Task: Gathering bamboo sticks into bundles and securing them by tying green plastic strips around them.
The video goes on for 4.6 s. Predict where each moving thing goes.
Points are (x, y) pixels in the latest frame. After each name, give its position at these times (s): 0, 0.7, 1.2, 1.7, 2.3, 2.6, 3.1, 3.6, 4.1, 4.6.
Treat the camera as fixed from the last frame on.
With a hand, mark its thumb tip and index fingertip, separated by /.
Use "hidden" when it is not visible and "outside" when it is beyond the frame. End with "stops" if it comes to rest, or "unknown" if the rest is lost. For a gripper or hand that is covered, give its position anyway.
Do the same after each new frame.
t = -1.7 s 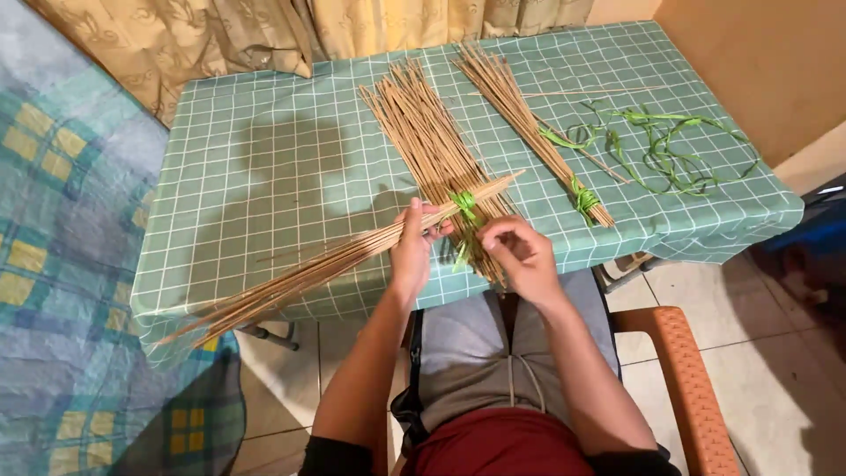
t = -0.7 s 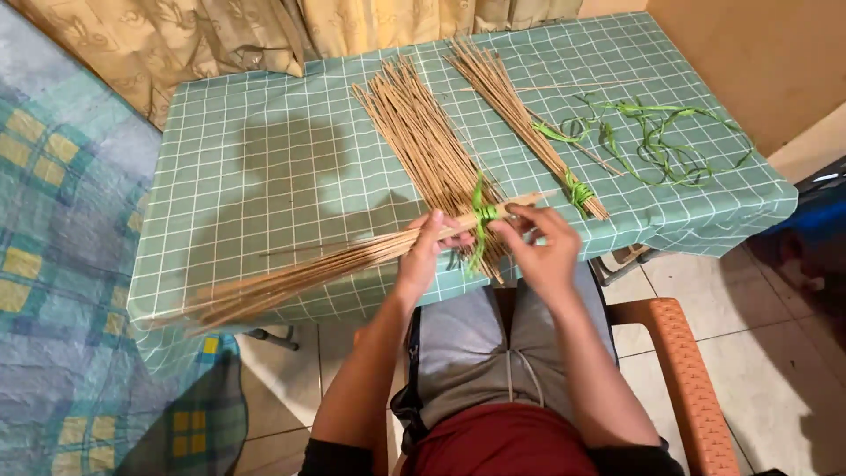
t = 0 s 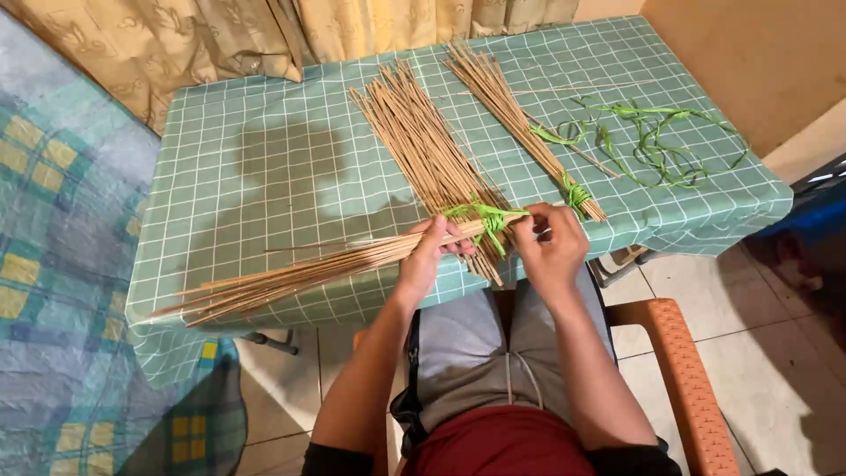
bundle of bamboo sticks: (357, 259) (368, 252) (355, 251) (321, 246) (363, 248) (364, 248) (341, 234) (312, 247) (313, 244) (302, 234)
green plastic strip: (490, 219) (485, 209) (490, 213) (488, 226) (475, 196) (506, 210) (576, 193) (585, 197) (594, 140) hidden
left hand: (441, 217)/(462, 234) (417, 209)/(444, 227) (423, 211)/(449, 230) (422, 221)/(435, 247) (401, 207)/(428, 224) (426, 213)/(449, 233) (378, 203)/(399, 224) (382, 208)/(395, 225) (393, 210)/(404, 227) (406, 210)/(417, 228)
right hand: (530, 216)/(530, 212) (527, 213)/(536, 214) (523, 214)/(522, 210) (546, 209)/(544, 205) (520, 212)/(526, 196) (486, 224)/(504, 195) (582, 191)/(594, 183) (581, 182)/(589, 183) (608, 123)/(656, 122) (450, 249)/(461, 224)

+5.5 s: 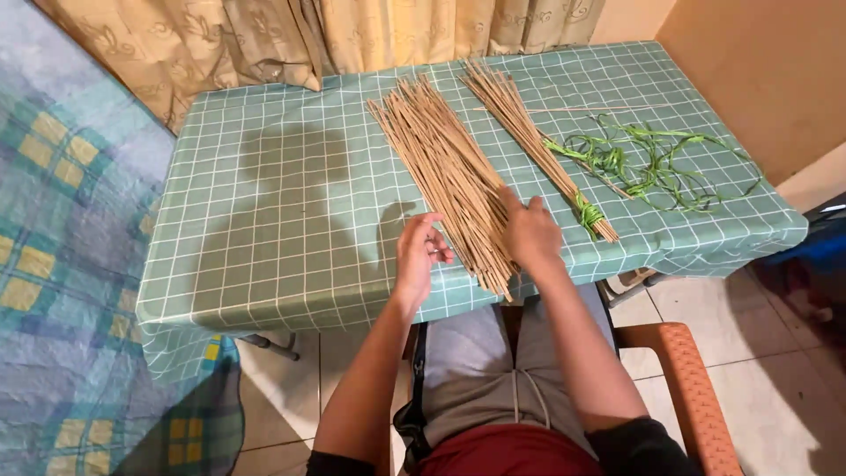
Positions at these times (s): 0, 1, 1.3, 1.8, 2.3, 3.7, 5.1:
bundle of bamboo sticks: (537, 148) (537, 148) (549, 137) (459, 123) (373, 240) (361, 247) (357, 246)
green plastic strip: (588, 213) (587, 207) (612, 202) (595, 205) (510, 231) (498, 220) (501, 228)
left hand: (427, 218)/(440, 217) (433, 221)/(444, 229) (432, 221)/(443, 230) (444, 224)/(444, 225) (433, 221)/(447, 221) (438, 218)/(448, 219) (442, 222)/(450, 223)
right hand: (521, 225)/(502, 190) (587, 224)/(598, 210) (620, 213)/(629, 205) (615, 208)/(613, 199) (532, 224)/(553, 196) (501, 238)/(514, 217) (520, 229)/(515, 225)

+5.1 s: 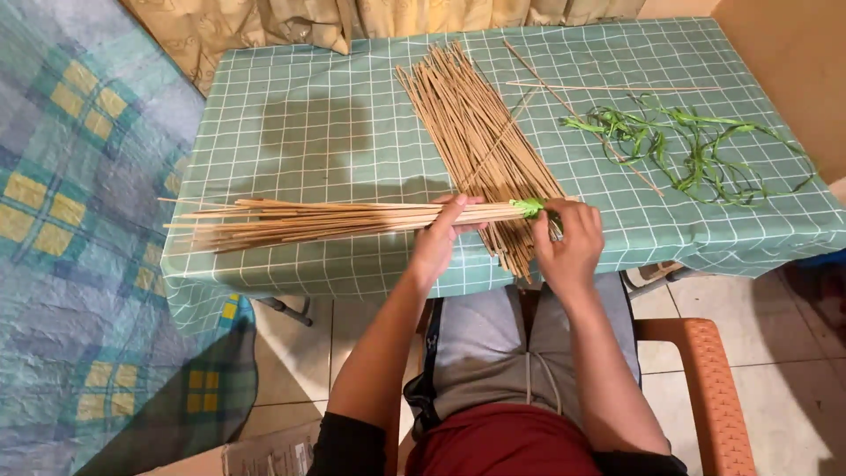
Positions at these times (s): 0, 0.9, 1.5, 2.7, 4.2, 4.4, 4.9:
bundle of bamboo sticks: (377, 217) (373, 215) (380, 223) (385, 218) (366, 185) (391, 181) (354, 156)
green plastic strip: (529, 208) (533, 222) (535, 198) (576, 201) hidden hidden hidden
left hand: (465, 198)/(473, 201) (468, 200)/(473, 203) (474, 204)/(482, 207) (454, 199)/(462, 203) (433, 199)/(442, 207) (448, 203)/(449, 212) (468, 209)/(471, 218)
right hand: (546, 211)/(542, 207) (541, 224)/(542, 229) (525, 212)/(519, 222) (597, 193)/(636, 178) (581, 206)/(567, 203) (566, 211)/(552, 218) (464, 279)/(478, 232)

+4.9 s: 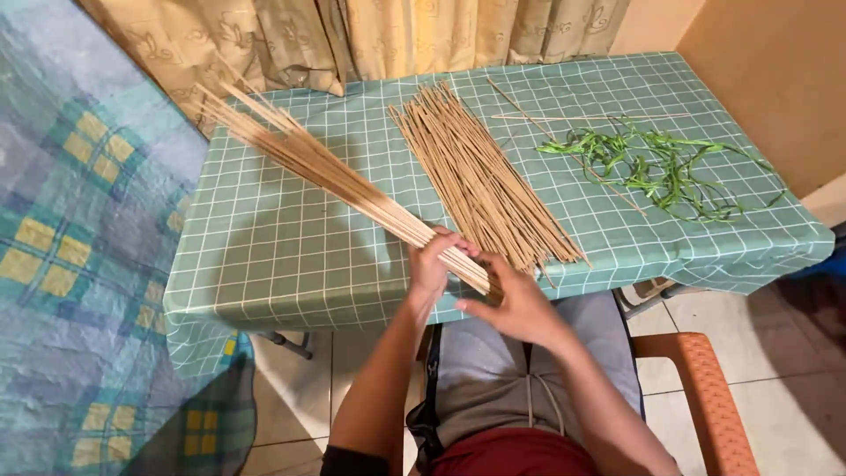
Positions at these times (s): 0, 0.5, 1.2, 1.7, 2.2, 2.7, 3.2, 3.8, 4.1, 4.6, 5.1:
bundle of bamboo sticks: (350, 189) (400, 158) (492, 164) (449, 196) (421, 196) (418, 188) (482, 145) hidden hidden hidden hidden
single bamboo stick: (562, 145) (562, 145) (562, 145) (562, 145) (562, 145) (562, 145) (562, 145) (562, 145) (562, 145) (556, 146) (531, 159)
left hand: (460, 234)/(463, 242) (451, 222)/(432, 199) (434, 245)/(372, 194) (470, 257)/(435, 199) (457, 216)/(446, 238) (468, 228)/(457, 223) (459, 228)/(452, 212) (449, 230)/(446, 224) stops
right hand: (459, 301)/(471, 256) (462, 282)/(472, 291) (498, 256)/(496, 269) (471, 277)/(473, 286) (455, 294)/(454, 280) (468, 285)/(459, 272) (513, 222)/(523, 196) (525, 204)/(541, 184) (618, 215)/(627, 191) (601, 216)/(636, 174) (603, 224)/(614, 184)

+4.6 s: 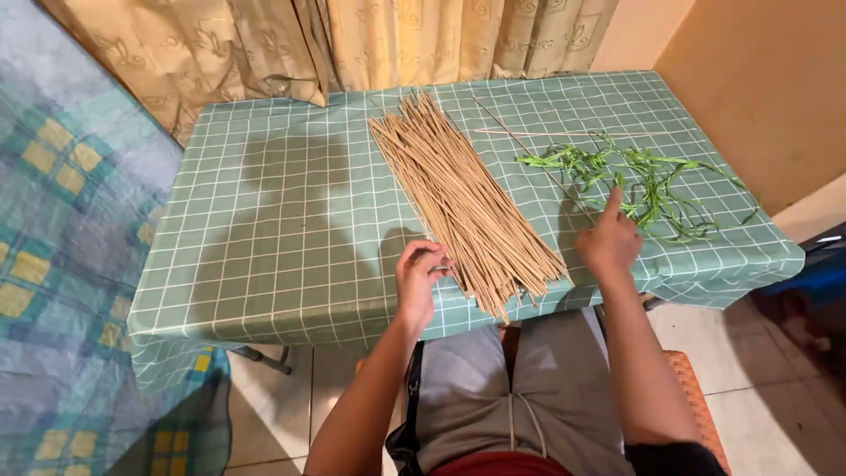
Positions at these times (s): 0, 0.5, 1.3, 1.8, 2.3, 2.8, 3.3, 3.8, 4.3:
large pile of loose bamboo sticks: (464, 205) (464, 205) (464, 205) (464, 205) (464, 205) (464, 205) (460, 195) (464, 184) (458, 190)
single bamboo stick: (539, 165) (514, 179) hidden hidden hidden hidden hidden hidden hidden
single bamboo stick: (575, 134) (575, 134) (575, 134) (575, 134) (568, 112) hidden hidden hidden hidden
left hand: (440, 251)/(437, 249) (437, 250)/(433, 247) (446, 260)/(448, 255) (443, 272)/(439, 271) unknown
right hand: (584, 235)/(618, 194) (586, 244)/(596, 205) (532, 230)/(534, 214) (533, 153)/(531, 153) (519, 136)/(505, 123) (522, 211)/(519, 180) (514, 211)/(517, 192) (481, 215)/(492, 199) (516, 235)/(519, 239)

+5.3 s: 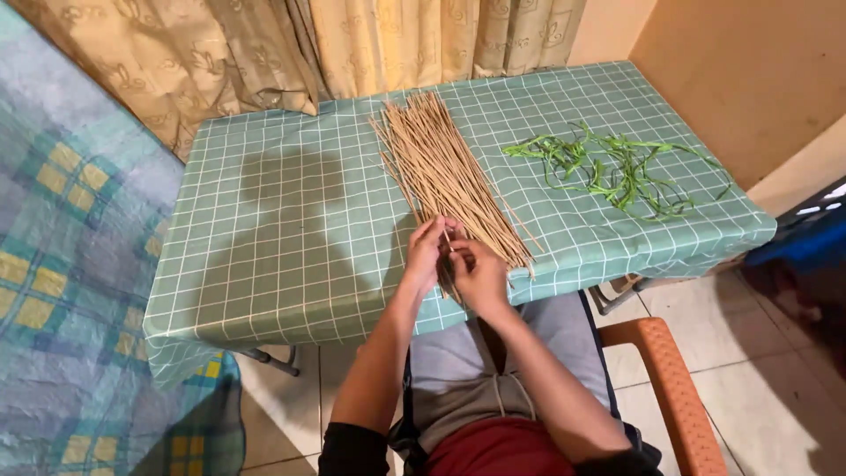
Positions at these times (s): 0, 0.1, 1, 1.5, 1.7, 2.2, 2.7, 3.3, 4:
left hand: (440, 214)/(453, 218) (440, 215)/(453, 222) (448, 216)/(460, 221) (448, 213)/(455, 213) (443, 210)/(450, 209) (428, 212)/(440, 216) (427, 214)/(438, 212) (427, 211)/(442, 203) (431, 211)/(442, 202)
right hand: (453, 253)/(452, 246) (454, 252)/(455, 247) (522, 226)/(526, 233) (496, 259)/(496, 258) (503, 254)/(501, 257) (496, 286)/(487, 260) (457, 281)/(455, 272) (507, 244)/(511, 243) (462, 267)/(465, 272)

